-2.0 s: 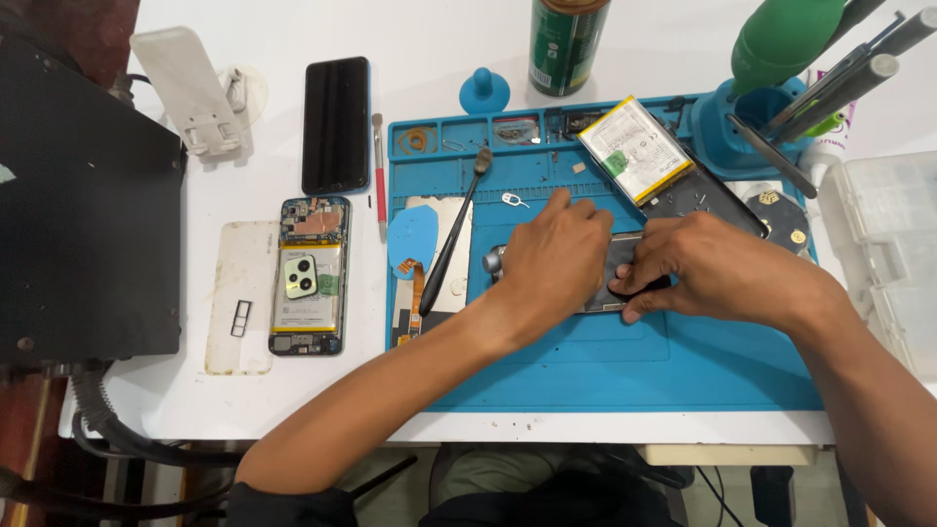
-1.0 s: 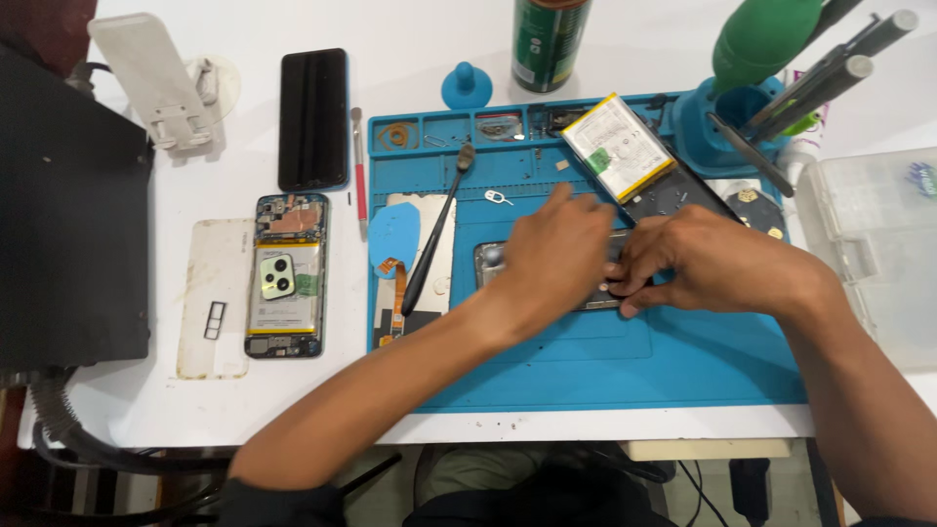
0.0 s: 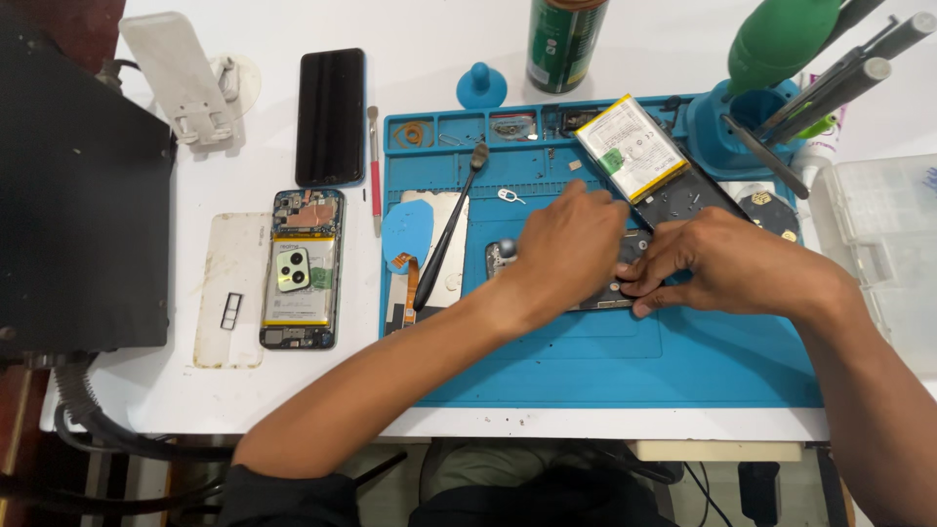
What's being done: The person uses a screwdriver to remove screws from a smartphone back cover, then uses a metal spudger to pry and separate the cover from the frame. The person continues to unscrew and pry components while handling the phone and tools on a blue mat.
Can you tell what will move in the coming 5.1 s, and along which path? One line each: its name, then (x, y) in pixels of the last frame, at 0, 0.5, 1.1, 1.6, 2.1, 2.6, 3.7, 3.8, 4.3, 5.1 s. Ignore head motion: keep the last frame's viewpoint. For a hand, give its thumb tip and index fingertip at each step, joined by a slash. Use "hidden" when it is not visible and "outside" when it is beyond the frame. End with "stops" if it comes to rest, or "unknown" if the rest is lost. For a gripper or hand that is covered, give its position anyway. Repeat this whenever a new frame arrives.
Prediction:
blue-grey precision screwdriver: (508, 249) (524, 244) (485, 245) (460, 257) (481, 251) (470, 242) (524, 242) (485, 243) (478, 239) (497, 243)
black and silver phone mid-frame: (600, 288) (588, 278) (596, 275) (588, 272) (589, 277) (589, 274) (589, 272) (598, 269) (593, 270) (596, 284)
left hand: (615, 254)/(605, 235) (621, 257)/(616, 239) (596, 236)/(582, 236) (570, 243)/(559, 241) (569, 248)/(573, 242) (577, 242)/(568, 237) (624, 247)/(617, 231) (586, 236)/(583, 234) (573, 234)/(570, 233) (590, 240)/(586, 238)

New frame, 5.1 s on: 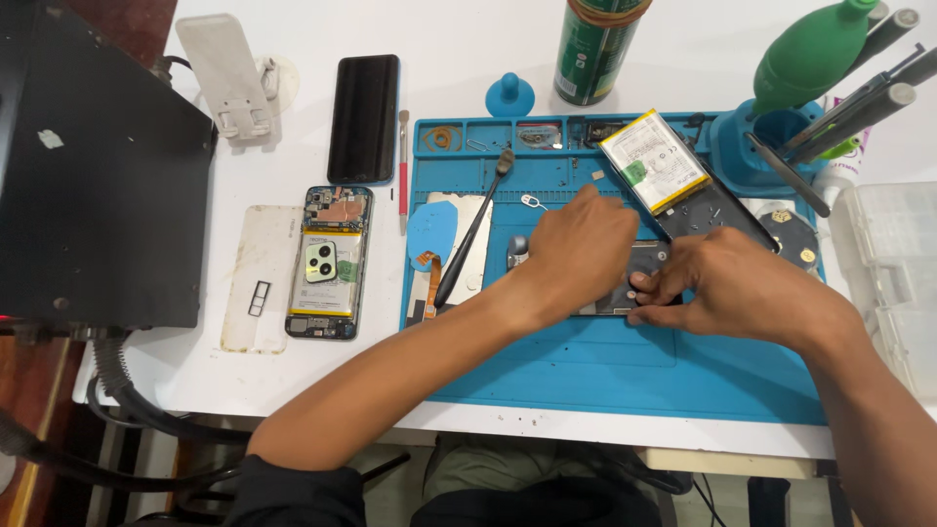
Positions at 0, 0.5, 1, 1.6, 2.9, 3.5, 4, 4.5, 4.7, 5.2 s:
blue-grey precision screwdriver: (520, 244) (504, 240) (494, 238) (518, 240) (477, 236) (449, 244) (462, 240) (453, 245) (430, 247) (463, 243)
left hand: (612, 247)/(609, 244) (606, 244)/(592, 242) (601, 243)/(587, 244) (617, 241)/(609, 241) (585, 239)/(572, 242) (562, 243)/(547, 242) (575, 238)/(562, 238) (563, 239)/(550, 242) (541, 244)/(528, 244) (576, 240)/(563, 237)
right hand: (637, 324)/(643, 298) (636, 328)/(649, 300) (648, 323)/(642, 306) (658, 326)/(639, 300) (625, 326)/(607, 282) (629, 329)/(609, 289) (636, 330)/(616, 292) (631, 329)/(607, 289) (632, 329)/(606, 286) (613, 324)/(615, 293)

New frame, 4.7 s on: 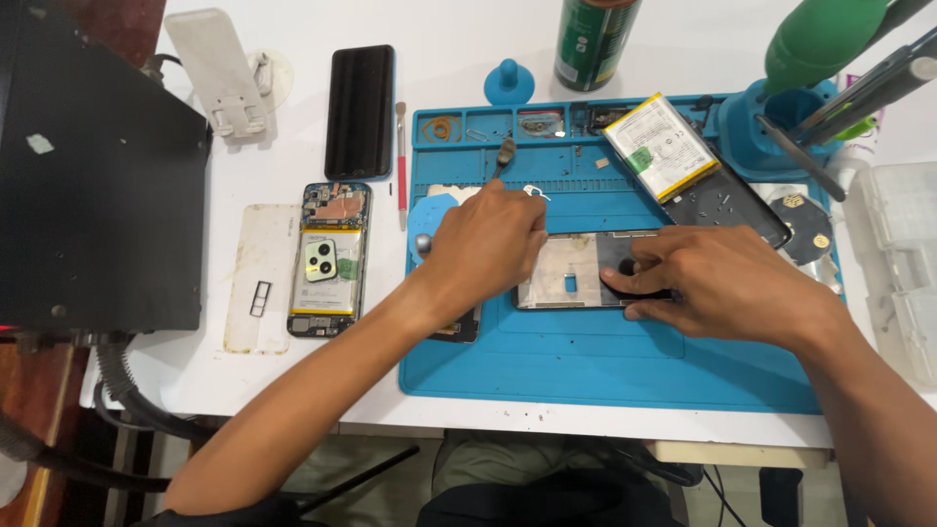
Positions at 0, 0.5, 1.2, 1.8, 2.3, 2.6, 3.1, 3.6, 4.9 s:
blue-grey precision screwdriver: (425, 243) (459, 238) (413, 240) (451, 241) (445, 235) (454, 233) (439, 235) (415, 240) (445, 243)
left hand: (538, 237)/(525, 237) (574, 232)/(561, 230) (524, 232)/(514, 236) (546, 231)/(545, 233) (544, 231)/(542, 228) (546, 233)/(546, 232) (531, 233)/(533, 228) (509, 237)/(513, 232) (538, 235)/(546, 231)
right hand: (633, 323)/(606, 279) (613, 317)/(614, 286) (609, 315)/(629, 300) (608, 315)/(625, 298) (610, 319)/(621, 299) stops

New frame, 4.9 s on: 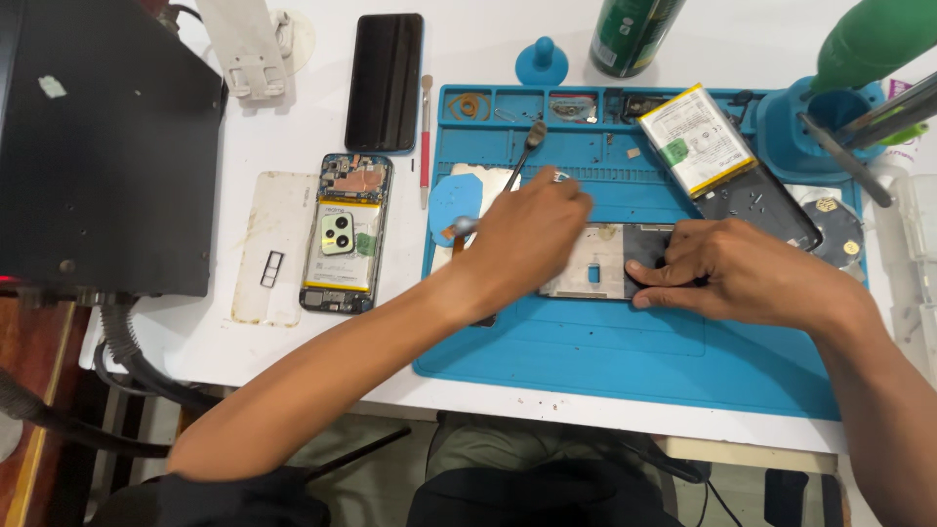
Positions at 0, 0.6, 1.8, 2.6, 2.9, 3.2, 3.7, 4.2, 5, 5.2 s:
blue-grey precision screwdriver: (464, 225) (446, 221) (537, 200) (726, 232) (709, 239) (707, 238) (671, 260) (671, 262) (629, 274) (617, 282)
black and silver phone mid-frame: (628, 261) (627, 261) (629, 263) (625, 264) (625, 264) (625, 264) (623, 268) (621, 267) (609, 268) (617, 269)
left hand: (560, 223)/(568, 220) (544, 223)/(550, 216) (661, 199)/(649, 199) (574, 225)/(567, 202) (557, 218)/(555, 221) (545, 218)/(551, 208) (539, 229)/(533, 227) (552, 234)/(535, 231) (527, 250)/(521, 235) (529, 255)/(523, 242)
right hand: (635, 312)/(643, 293) (634, 310)/(646, 292) (648, 306)/(664, 289) (693, 197)/(721, 195) (673, 210)/(698, 201) (664, 209)/(696, 204) (630, 242)/(652, 228) (624, 247)/(651, 235) (583, 267)/(607, 256) (573, 276)/(601, 266)

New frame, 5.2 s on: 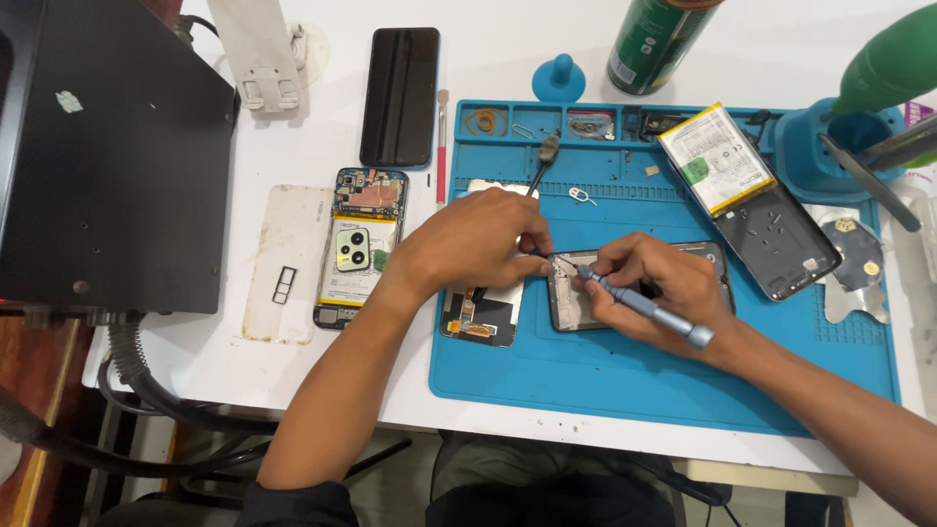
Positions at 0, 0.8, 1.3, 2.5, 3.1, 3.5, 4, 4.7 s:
blue-grey precision screwdriver: (635, 300) (626, 298) (639, 302) (631, 303) (669, 304) (660, 307) (704, 295) (769, 265)
left hand: (546, 271)/(539, 257) (555, 288)/(532, 257) (554, 290)/(534, 256) (556, 291)/(535, 258) (554, 290)/(534, 257) (557, 291)/(536, 258) (559, 293)/(536, 258) (593, 275)/(573, 250)
right hand: (591, 292)/(620, 284) (580, 292)/(616, 285) (589, 291)/(621, 287) (584, 290)/(613, 287) (613, 282)/(650, 290) (606, 286)/(640, 289) (651, 265)/(683, 282) (718, 223)/(738, 243)

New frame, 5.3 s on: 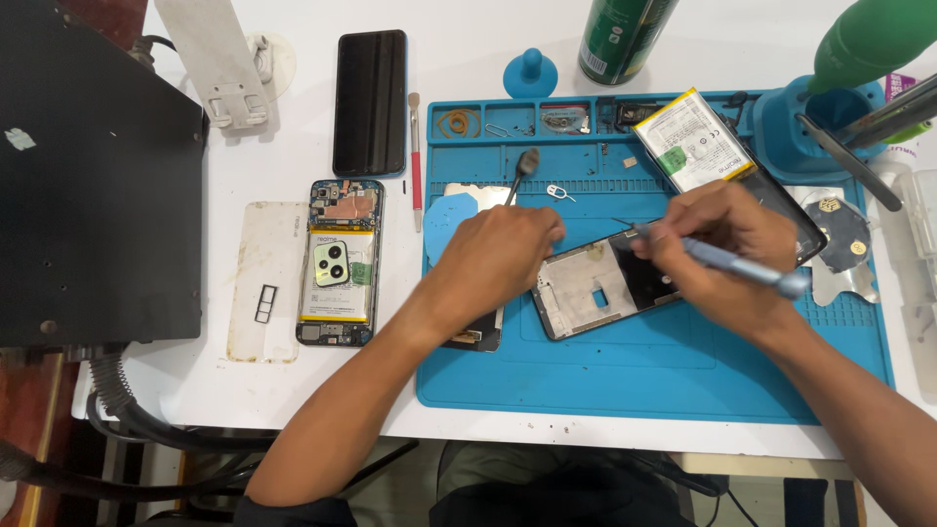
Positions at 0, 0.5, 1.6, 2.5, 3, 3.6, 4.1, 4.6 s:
blue-grey precision screwdriver: (714, 256) (649, 292) (716, 200) (677, 293) (674, 292) (706, 278) (685, 291) (725, 271)
left hand: (556, 243)/(552, 240) (556, 290)/(547, 266) (556, 291)/(545, 269) (551, 298)/(536, 276) stops
right hand: (658, 227)/(681, 230) (593, 290)/(627, 282) (647, 202)/(666, 221) (616, 280)/(653, 274) (612, 278)/(646, 276) (638, 254)/(683, 257) (620, 277)/(656, 277) (667, 234)/(705, 245)

